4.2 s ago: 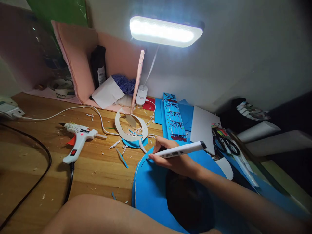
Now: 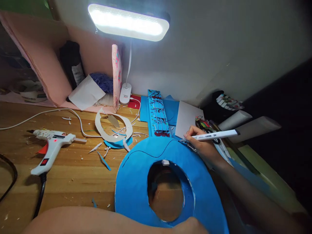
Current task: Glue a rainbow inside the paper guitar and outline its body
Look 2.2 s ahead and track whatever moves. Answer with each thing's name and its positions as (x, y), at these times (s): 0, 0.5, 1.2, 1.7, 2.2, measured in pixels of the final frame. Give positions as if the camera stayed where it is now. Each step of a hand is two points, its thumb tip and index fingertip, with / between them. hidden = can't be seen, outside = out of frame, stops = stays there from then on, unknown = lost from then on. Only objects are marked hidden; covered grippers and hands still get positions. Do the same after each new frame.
white marker pen: (211, 136) (221, 147) (237, 172) (252, 185) (279, 210)
right hand: (183, 134)/(191, 140) (192, 143)/(198, 148) (198, 162)/(206, 169) (208, 171)/(216, 179) (227, 184)/(236, 196)

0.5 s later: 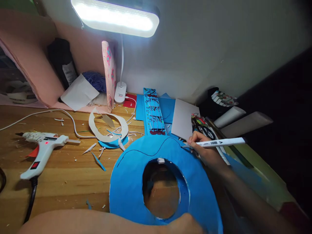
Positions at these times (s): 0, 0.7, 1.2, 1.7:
white marker pen: (214, 143) (230, 168) (245, 180) (270, 203)
right hand: (187, 140)/(193, 145) (193, 159)/(200, 165) (202, 167)/(210, 175) (221, 179)/(230, 191)

